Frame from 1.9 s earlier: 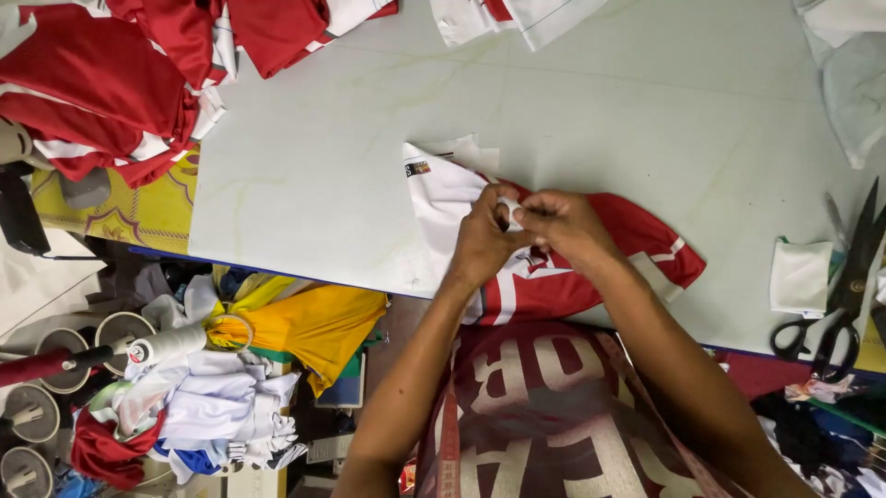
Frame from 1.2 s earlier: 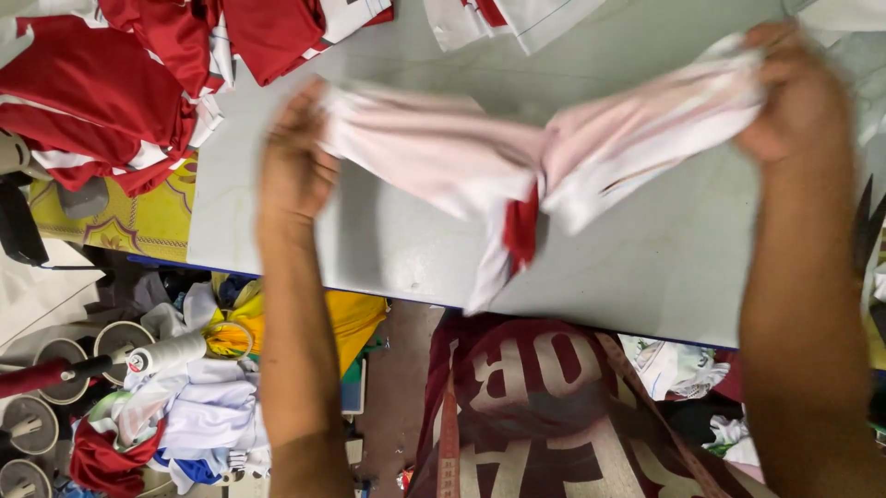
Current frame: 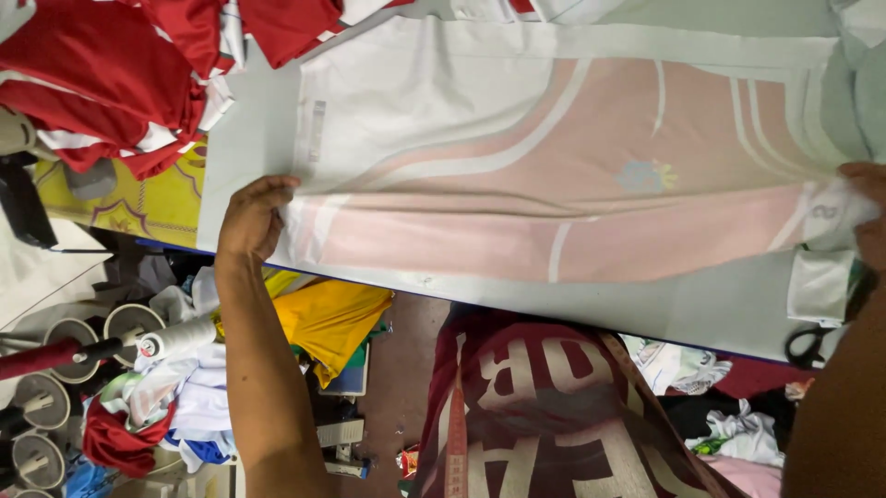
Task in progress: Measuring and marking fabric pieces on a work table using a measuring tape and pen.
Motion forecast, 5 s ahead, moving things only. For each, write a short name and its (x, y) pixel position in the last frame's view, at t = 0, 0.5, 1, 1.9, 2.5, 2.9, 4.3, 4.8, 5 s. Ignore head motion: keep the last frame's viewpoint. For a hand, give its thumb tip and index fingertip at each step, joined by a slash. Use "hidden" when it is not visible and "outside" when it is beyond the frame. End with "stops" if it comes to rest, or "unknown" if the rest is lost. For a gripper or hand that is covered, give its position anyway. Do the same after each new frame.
red and white printed jersey panel: (561, 166) (490, 34) (535, 127) (504, 197) (480, 193) (474, 195) (478, 190) (480, 185) (461, 196)
left hand: (287, 194)/(298, 182) outside (231, 207)/(214, 189) (278, 235)/(264, 214) (314, 111)/(299, 97) (288, 102)/(280, 101) (257, 99)/(259, 107) (270, 102)/(256, 92) (324, 132)/(302, 125)

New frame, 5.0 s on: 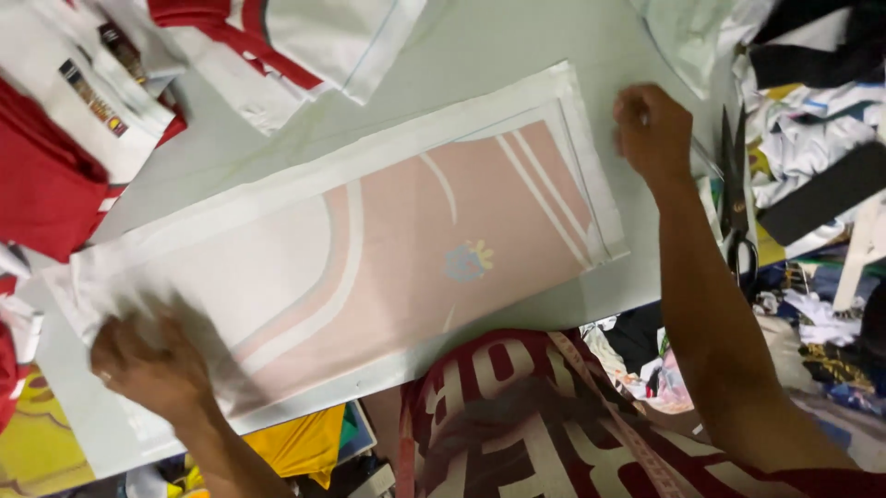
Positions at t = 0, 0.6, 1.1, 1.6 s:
red and white printed jersey panel: (353, 263) (388, 287) (389, 292) (393, 312)
left hand: (159, 307)/(128, 314) (206, 353)/(176, 353) (204, 354)/(174, 355) (205, 349)/(170, 347)
right hand: (621, 105)/(617, 110) (611, 245)/(611, 238) (579, 261)/(578, 262) (591, 240)/(621, 212)

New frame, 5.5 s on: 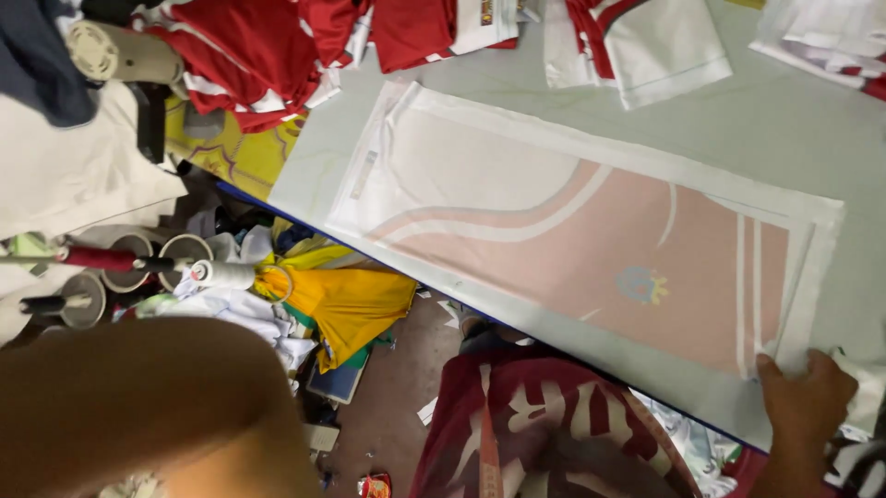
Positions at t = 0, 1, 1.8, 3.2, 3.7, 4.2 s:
red and white printed jersey panel: (581, 235) (581, 235) (589, 230) (559, 209) stops
left hand: (6, 106)/(15, 45) (452, 278)/(385, 244) (385, 103)/(396, 93) (374, 158)/(363, 139) (275, 217)/(272, 206) (332, 197)/(327, 186)
right hand: (761, 359)/(812, 355) (764, 355)/(820, 356) (762, 358)/(806, 370) (738, 357)/(778, 385) (744, 348)/(803, 348) (743, 353)/(789, 346)

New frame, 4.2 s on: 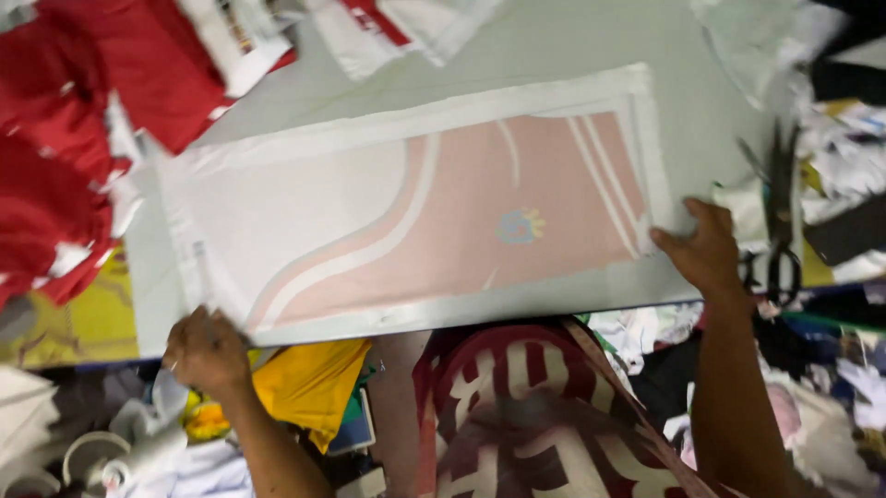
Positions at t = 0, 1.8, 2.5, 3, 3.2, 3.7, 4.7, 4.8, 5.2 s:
pink measuring tape: (424, 450) (424, 450) (445, 427) (413, 374) (385, 350) (489, 285) (595, 236) (598, 229) (600, 229)
gray pen: (752, 158) hidden hidden (743, 335) (761, 343) (783, 281) (681, 290) (685, 289) (671, 282)
left hand: (213, 314)/(199, 306) (488, 373)/(481, 370) (493, 411)/(510, 388) (483, 344)/(502, 312) (423, 285)/(439, 252) (494, 179)/(508, 156) (600, 173)/(602, 155) (599, 181)/(604, 167) (621, 192)/(620, 163)
right hand: (656, 233)/(688, 204) (641, 285)/(647, 283) (657, 332)/(642, 325) (665, 326)/(671, 302) (714, 350)/(705, 330) (730, 283)/(729, 264) (649, 279)/(639, 290) (653, 279)/(643, 290) (644, 275)/(638, 279)

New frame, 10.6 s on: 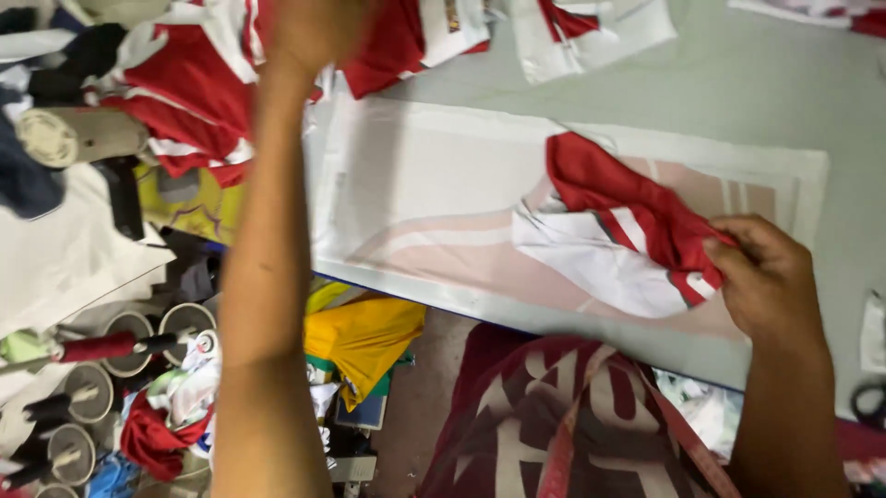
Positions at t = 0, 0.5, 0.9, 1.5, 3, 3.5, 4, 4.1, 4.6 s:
red and white printed jersey panel: (623, 228) (792, 169) (617, 198) (619, 232) hidden (613, 154) (576, 205) (570, 204) (574, 228)
left hand: (422, 19)/(405, 14) (556, 91)/(580, 77) (433, 283)/(441, 273) (517, 167)/(511, 156) unknown
right hand: (706, 244)/(707, 226) outside (735, 347)/(694, 318) (670, 322)/(656, 311) unknown

